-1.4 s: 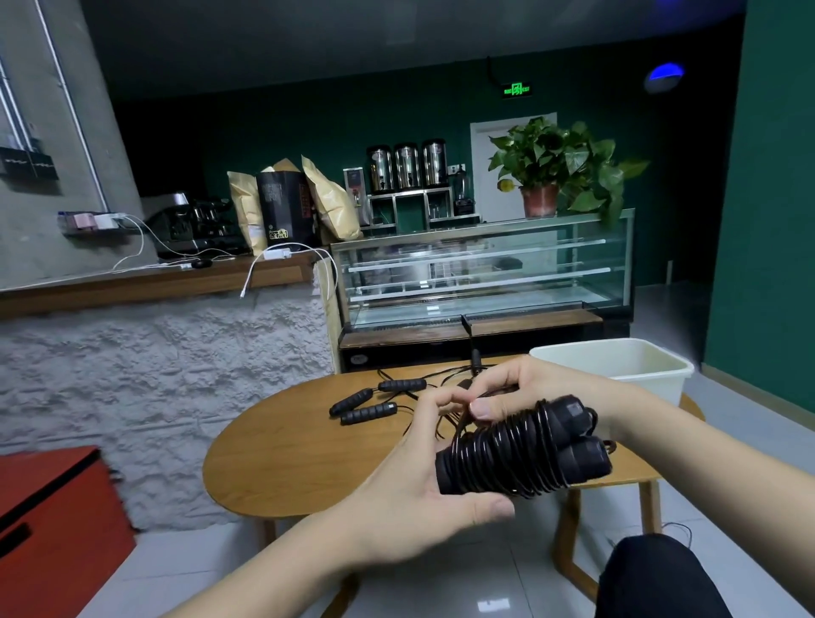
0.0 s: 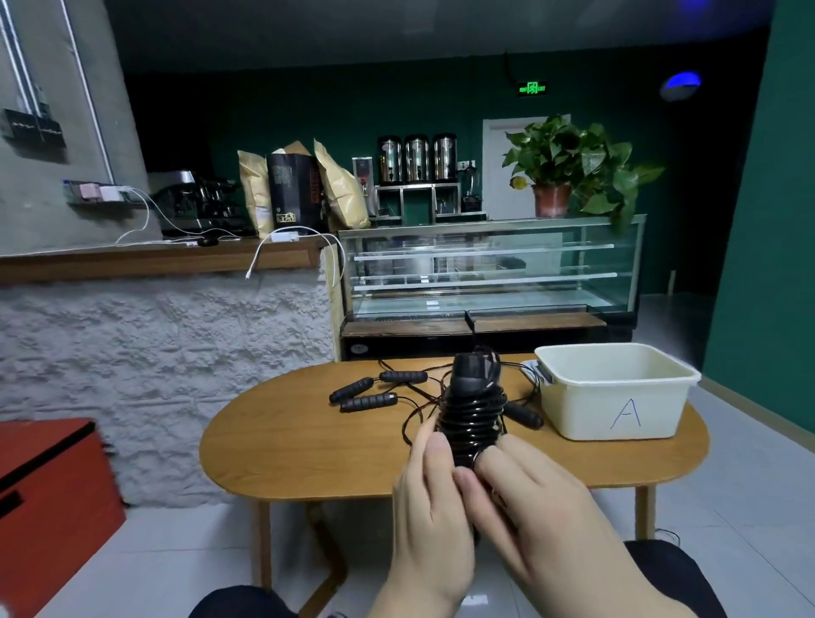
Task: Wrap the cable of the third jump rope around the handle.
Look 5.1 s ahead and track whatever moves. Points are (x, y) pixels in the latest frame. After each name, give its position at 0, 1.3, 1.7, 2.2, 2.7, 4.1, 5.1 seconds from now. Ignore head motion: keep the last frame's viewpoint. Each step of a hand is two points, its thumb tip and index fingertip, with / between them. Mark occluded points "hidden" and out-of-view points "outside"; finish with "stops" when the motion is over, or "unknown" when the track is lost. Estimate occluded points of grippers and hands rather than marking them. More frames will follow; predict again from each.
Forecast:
black jump rope with foam handles: (471, 414) (477, 477) (462, 465) (469, 468) (478, 476) (455, 424) (523, 318)
left hand: (447, 431)/(469, 409) (486, 456)/(525, 463) (460, 439)/(505, 456) (476, 448)/(513, 470) (488, 456)/(522, 480) (450, 396)/(489, 421) (518, 301)/(543, 320)
right hand: (464, 466)/(484, 493) (500, 423)/(503, 416) (498, 423)/(501, 415) (489, 406)/(481, 417) (492, 426)/(495, 437) (500, 377)/(458, 377) (555, 286)/(549, 288)

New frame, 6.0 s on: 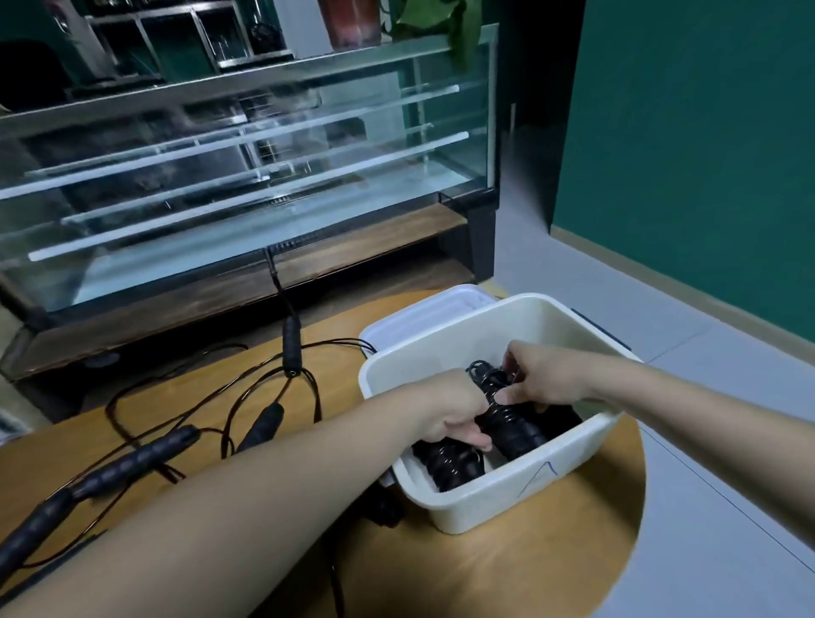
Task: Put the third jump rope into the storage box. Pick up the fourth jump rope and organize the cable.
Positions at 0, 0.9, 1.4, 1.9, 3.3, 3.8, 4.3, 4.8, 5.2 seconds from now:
black jump rope with foam handles: (509, 414) (486, 431) stops
black jump rope with foam handles: (306, 465) (306, 465) (337, 465) (351, 456) (341, 503) (269, 467) (211, 452) (221, 449) (221, 433)
left hand: (480, 409)/(483, 414) (371, 430)/(396, 411) outside outside outside outside/(22, 573) outside outside (2, 555)/outside
right hand: (493, 400)/(506, 376) (404, 380)/(415, 387) (323, 528)/(318, 482) (298, 513)/(295, 455) (137, 611)/(195, 595) (106, 599)/(135, 525) (100, 500)/(120, 514) (57, 431)/(79, 457) (5, 415)/(8, 435)

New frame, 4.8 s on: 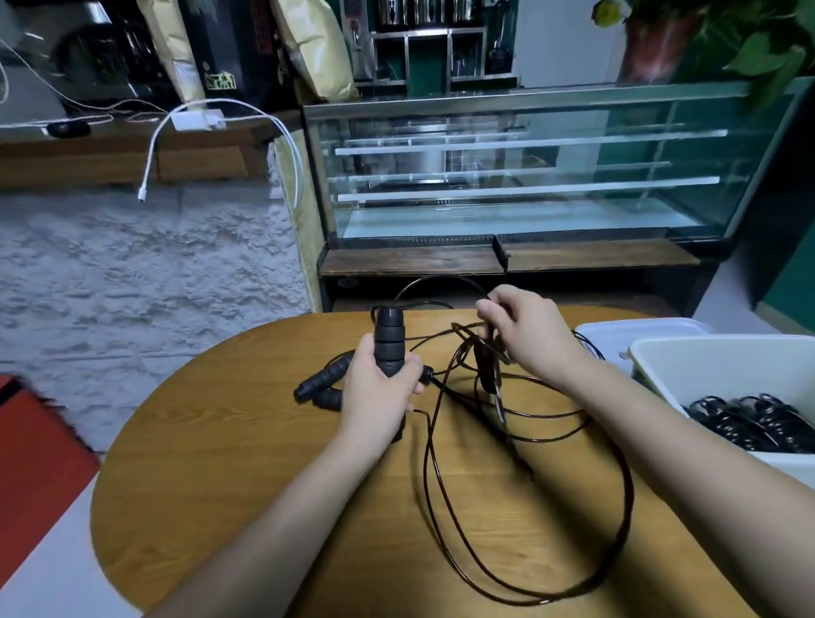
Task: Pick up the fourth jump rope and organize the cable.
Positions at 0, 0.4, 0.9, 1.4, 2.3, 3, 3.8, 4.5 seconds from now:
black jump rope with foam handles: (427, 376) (435, 360) (420, 345) (467, 325) (423, 305) (457, 383) (464, 370) (457, 395)
left hand: (417, 357)/(403, 352) (459, 352)/(444, 341) (376, 361)/(389, 334) (520, 327)/(496, 320) (425, 226)/(414, 243) (393, 419)/(380, 406) (522, 281)/(493, 252) (473, 69)/(467, 97)
right hand: (482, 298)/(489, 318) (479, 276)/(472, 288) (487, 245)/(482, 259) (490, 201)/(481, 222) (530, 266)/(546, 308) (557, 117)/(531, 115) (504, 31)/(490, 27) (619, 258)/(602, 147)

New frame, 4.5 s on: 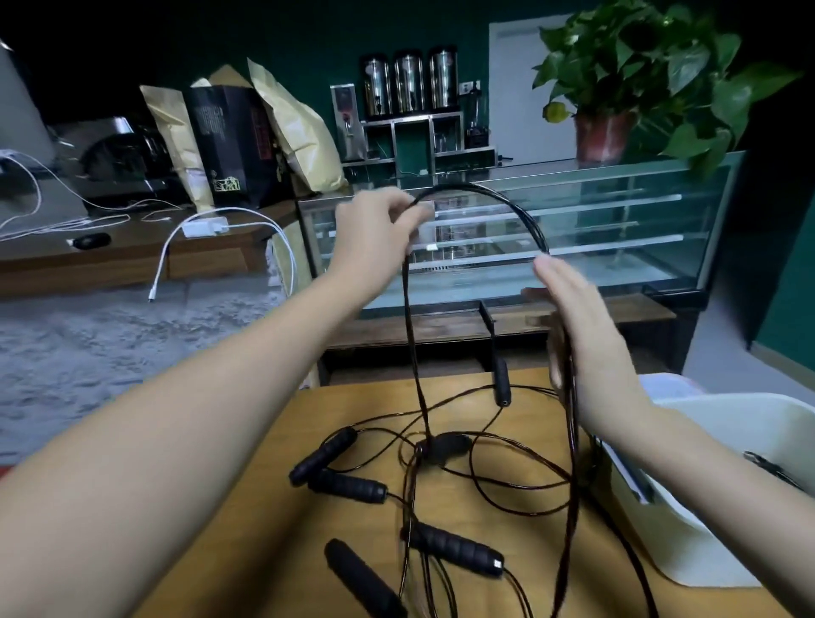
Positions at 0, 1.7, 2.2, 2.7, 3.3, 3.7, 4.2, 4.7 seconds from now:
black jump rope with foam handles: (433, 484) hidden hidden hidden outside hidden hidden outside

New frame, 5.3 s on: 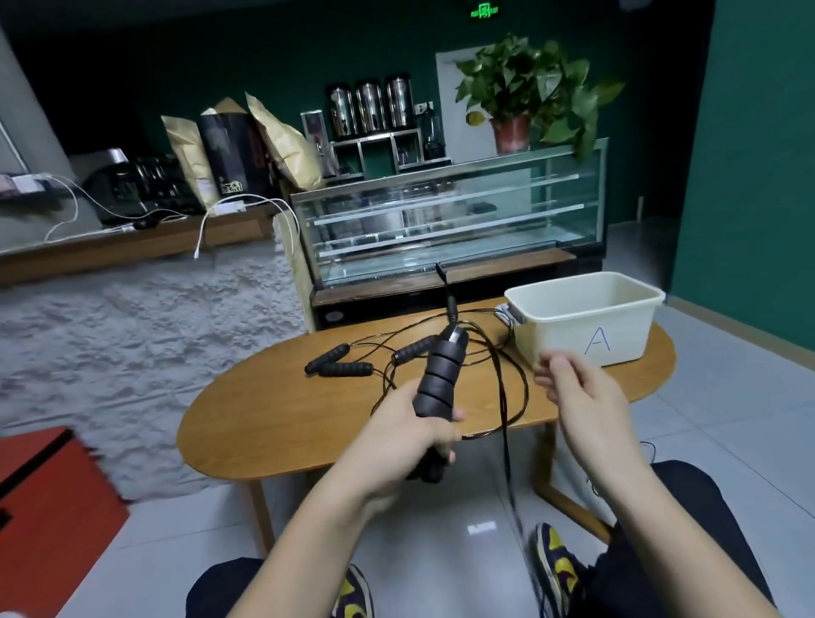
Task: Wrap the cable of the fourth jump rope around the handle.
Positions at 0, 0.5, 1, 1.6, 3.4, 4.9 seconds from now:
black jump rope with foam handles: (439, 401) (457, 435) (422, 423) (417, 372) (425, 345) (415, 344)
left hand: (448, 447)/(458, 402) (466, 480)/(516, 422) (437, 448)/(499, 416) (449, 395)/(459, 389) (456, 373)/(483, 371) (442, 376)/(460, 350)
right hand: (556, 357)/(533, 352) (517, 305)/(504, 303) (500, 322)/(466, 298) (449, 391)/(454, 393) (447, 383)/(454, 388) (464, 320)/(437, 265)

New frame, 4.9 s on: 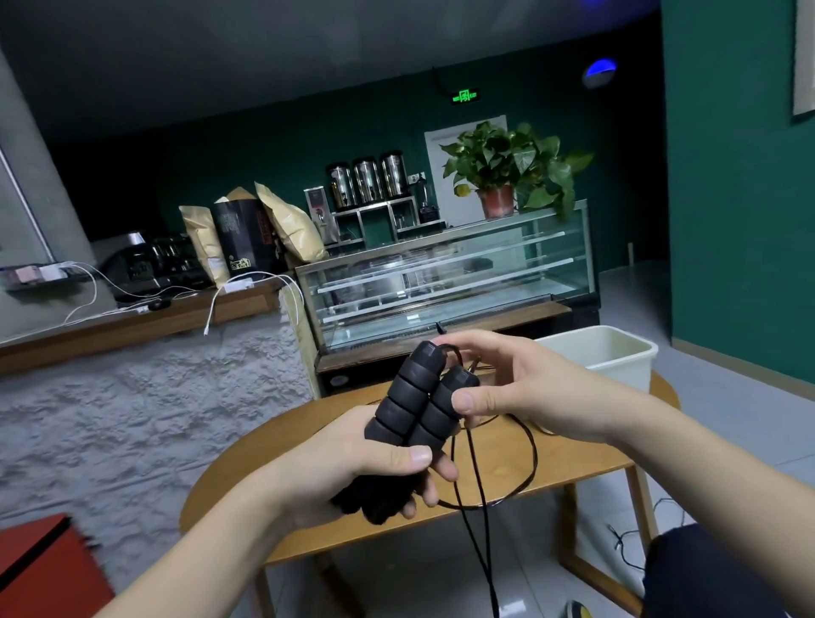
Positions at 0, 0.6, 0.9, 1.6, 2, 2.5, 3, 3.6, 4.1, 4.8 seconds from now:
black jump rope with foam handles: (410, 427) (419, 445) (417, 428) (419, 421) (402, 411) (435, 441) (409, 395) (427, 449) (451, 461) (439, 423)
left hand: (436, 458)/(454, 428) (446, 489)/(460, 461) (447, 464)/(481, 437) (439, 458)/(424, 464) (387, 425)/(392, 396) (406, 450)/(434, 406) (386, 430)/(389, 384) (387, 450)/(408, 436) (416, 445)/(436, 419) (402, 463)/(424, 398)
right hand: (453, 403)/(427, 350) (448, 392)/(424, 368) (490, 344)/(448, 378) (458, 440)/(463, 452) (438, 421)/(459, 429) (453, 392)/(445, 387) (434, 469)/(423, 472) (456, 405)/(452, 410) (457, 433)/(447, 447) (453, 491)/(464, 509)

